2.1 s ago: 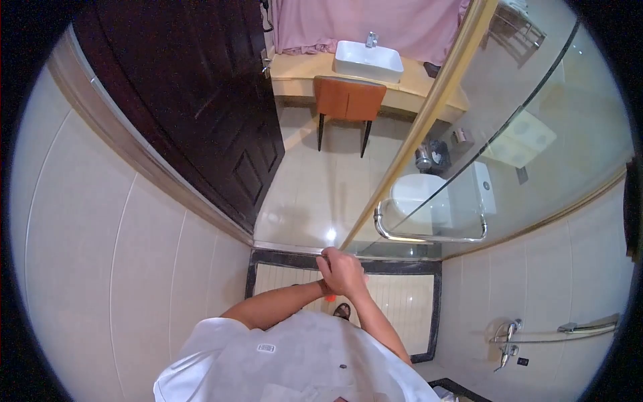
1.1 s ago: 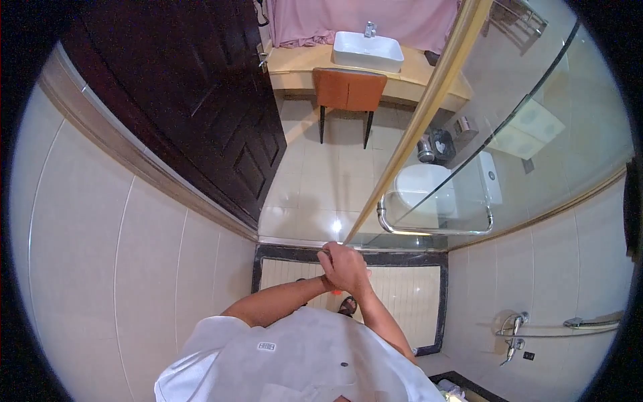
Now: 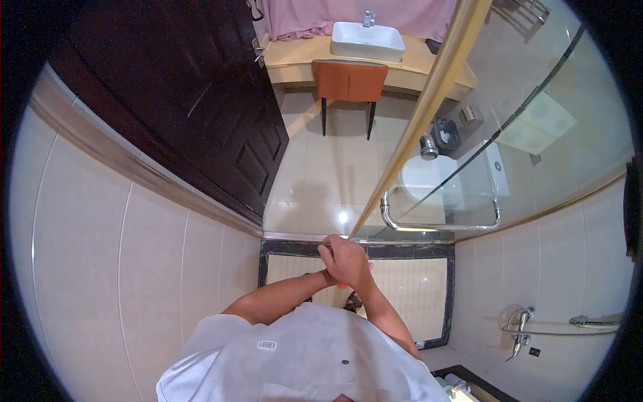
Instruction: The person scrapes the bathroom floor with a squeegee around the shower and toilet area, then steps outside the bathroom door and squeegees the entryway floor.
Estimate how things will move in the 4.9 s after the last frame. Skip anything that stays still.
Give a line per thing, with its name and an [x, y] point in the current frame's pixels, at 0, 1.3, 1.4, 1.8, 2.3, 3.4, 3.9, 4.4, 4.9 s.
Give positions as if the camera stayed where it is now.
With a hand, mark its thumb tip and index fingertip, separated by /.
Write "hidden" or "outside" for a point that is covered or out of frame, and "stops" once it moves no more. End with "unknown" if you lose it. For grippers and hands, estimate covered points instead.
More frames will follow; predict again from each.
red long-handled floor squeegee: [343, 286] [293, 298] [285, 294] [277, 288] [303, 258] [396, 343] [389, 351] [398, 359] [411, 358]
left hand: [360, 245]/[355, 245] [320, 248]/[317, 252] [311, 247]/[309, 250] [297, 246]/[294, 250] [310, 268]/[305, 272] [386, 353]/[375, 354] [389, 367]/[377, 368] [384, 393]/[380, 391] [376, 374]/[380, 368]
right hand: [324, 248]/[330, 244] [281, 259]/[289, 256] [272, 256]/[281, 253] [257, 252]/[265, 250] [264, 260]/[274, 258] [356, 344]/[360, 337] [393, 348]/[387, 350] [367, 350]/[364, 350] [381, 349]/[377, 351]

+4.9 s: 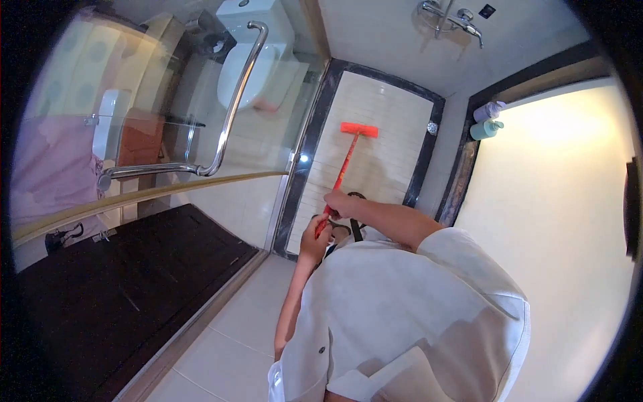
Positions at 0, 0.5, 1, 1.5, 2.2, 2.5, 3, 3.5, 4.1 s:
red long-handled floor squeegee: [343, 172] [330, 175] [337, 185] [352, 159] [334, 173] [355, 160] [338, 167] [327, 131] [353, 92]
left hand: [328, 228]/[326, 218] [318, 237]/[317, 226] [321, 255]/[315, 245] [346, 221]/[346, 222] [336, 243]/[335, 243] [350, 222]/[349, 229] [324, 232]/[322, 237] [311, 190]/[313, 195] [351, 134]/[351, 141]
right hand: [323, 199]/[322, 205] [314, 210]/[316, 215] [319, 230]/[324, 233] [341, 204]/[345, 208] [330, 214]/[334, 216] [345, 198]/[348, 199] [324, 206]/[325, 213] [308, 176]/[312, 182] [337, 135]/[344, 141]

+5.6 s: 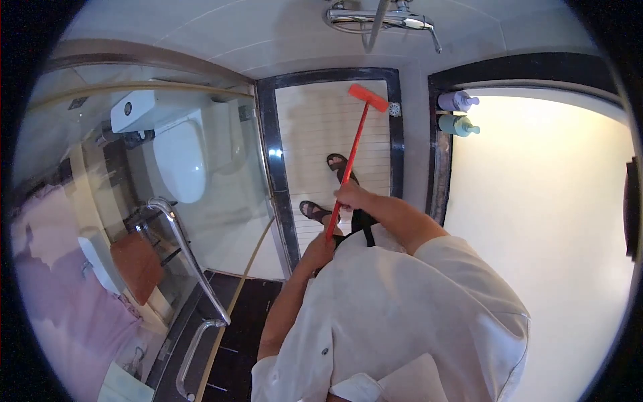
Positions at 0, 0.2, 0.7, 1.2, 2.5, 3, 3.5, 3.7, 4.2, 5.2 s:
red long-handled floor squeegee: [351, 161] [364, 139] [349, 184] [318, 177] [311, 255] [339, 246] [307, 263] [316, 239] [336, 262] [358, 241]
left hand: [335, 238]/[331, 237] [349, 213]/[343, 213] [319, 265]/[315, 264] [316, 259]/[316, 261] [327, 318]/[326, 315] [325, 312]/[322, 311] [325, 322]/[324, 321] [332, 303]/[330, 302] [333, 330]/[330, 328] [348, 301]/[343, 298]
right hand: [334, 198]/[339, 200] [348, 163]/[351, 172] [327, 219]/[331, 225] [323, 218]/[325, 216] [321, 276]/[326, 274] [334, 259]/[338, 259] [312, 277]/[318, 281] [328, 261]/[330, 259] [332, 279]/[336, 280] [350, 249]/[353, 255]

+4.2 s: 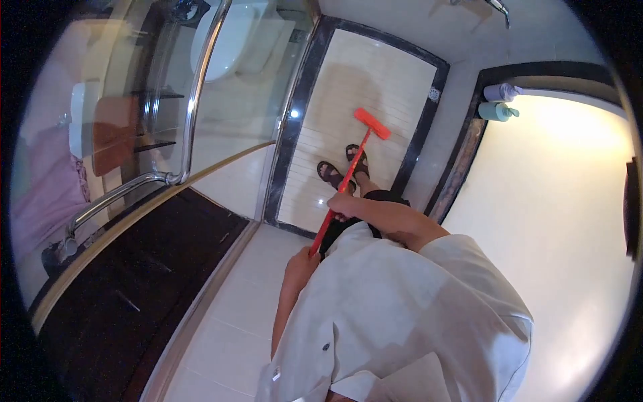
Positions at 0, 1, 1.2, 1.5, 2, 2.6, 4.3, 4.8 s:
red long-handled floor squeegee: [347, 179] [384, 160] [380, 167] [363, 176] [268, 192] [339, 174] [345, 191] [345, 189]
left hand: [318, 253]/[313, 254] [352, 219]/[345, 217] [345, 229]/[338, 225] [321, 231]/[316, 229] [234, 261]/[233, 258] [291, 233]/[286, 230] [293, 245]/[287, 246] [297, 249]/[290, 248]
right hand: [326, 209]/[329, 214] [364, 175]/[365, 184] [361, 182]/[361, 191] [343, 187]/[345, 195] [254, 213]/[259, 219] [316, 189]/[320, 195] [311, 204]/[313, 205] [318, 212]/[319, 209]

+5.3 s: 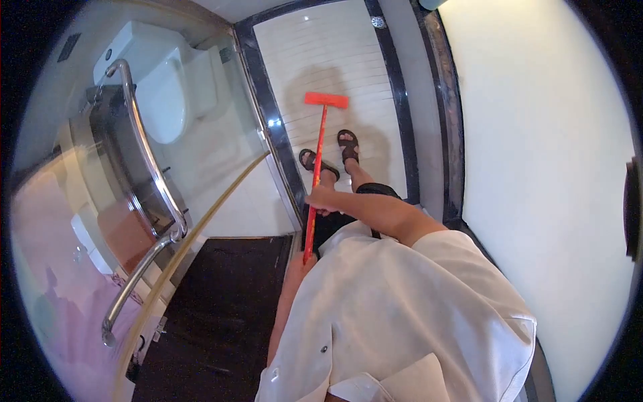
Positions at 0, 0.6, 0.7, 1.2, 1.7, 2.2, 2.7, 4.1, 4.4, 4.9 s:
red long-handled floor squeegee: [318, 166] [295, 162] [283, 181] [278, 191] [333, 170] [338, 191] [364, 184] [373, 200] [350, 191] [381, 213]
left hand: [314, 254]/[310, 257] [287, 245]/[285, 250] [277, 260]/[275, 267] [269, 272]/[271, 272] [312, 248]/[309, 248] [295, 258]/[287, 255] [321, 253]/[313, 248] [327, 234]/[321, 227] [300, 246]/[293, 238] [336, 248]/[330, 240]
right hand: [308, 205]/[313, 210] [284, 204]/[290, 208] [274, 217]/[279, 225] [267, 222]/[273, 228] [312, 190]/[316, 187] [308, 210]/[310, 211] [331, 199]/[332, 205] [342, 197]/[338, 205] [318, 197]/[316, 206] [353, 208]/[349, 217]

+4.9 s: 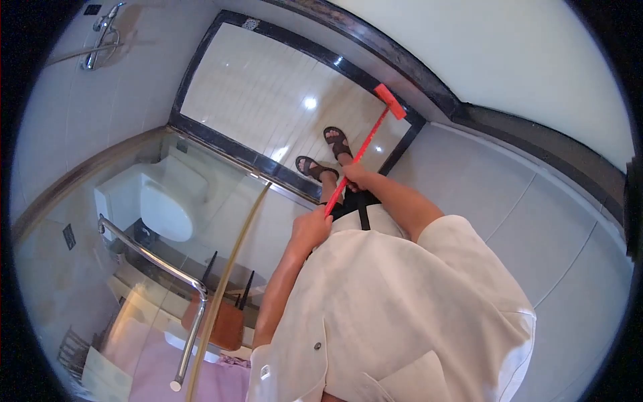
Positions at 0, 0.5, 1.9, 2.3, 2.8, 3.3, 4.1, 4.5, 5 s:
red long-handled floor squeegee: [359, 156] [364, 159] [333, 165] [289, 181] [299, 182] [308, 177] [348, 183] [287, 198] [304, 192]
left hand: [330, 218]/[322, 214] [325, 207]/[316, 204] [302, 230]/[296, 226] [274, 255]/[270, 253] [295, 254]/[287, 251] [305, 252]/[295, 245] [303, 231]/[299, 223] [254, 260]/[250, 251] [269, 255]/[266, 247]
right hand: [339, 171]/[342, 180] [343, 171]/[344, 179] [315, 180]/[321, 189] [280, 199]/[286, 205] [294, 194]/[302, 199] [301, 191]/[308, 196] [329, 193]/[336, 200] [277, 204]/[282, 211] [297, 199]/[300, 202]

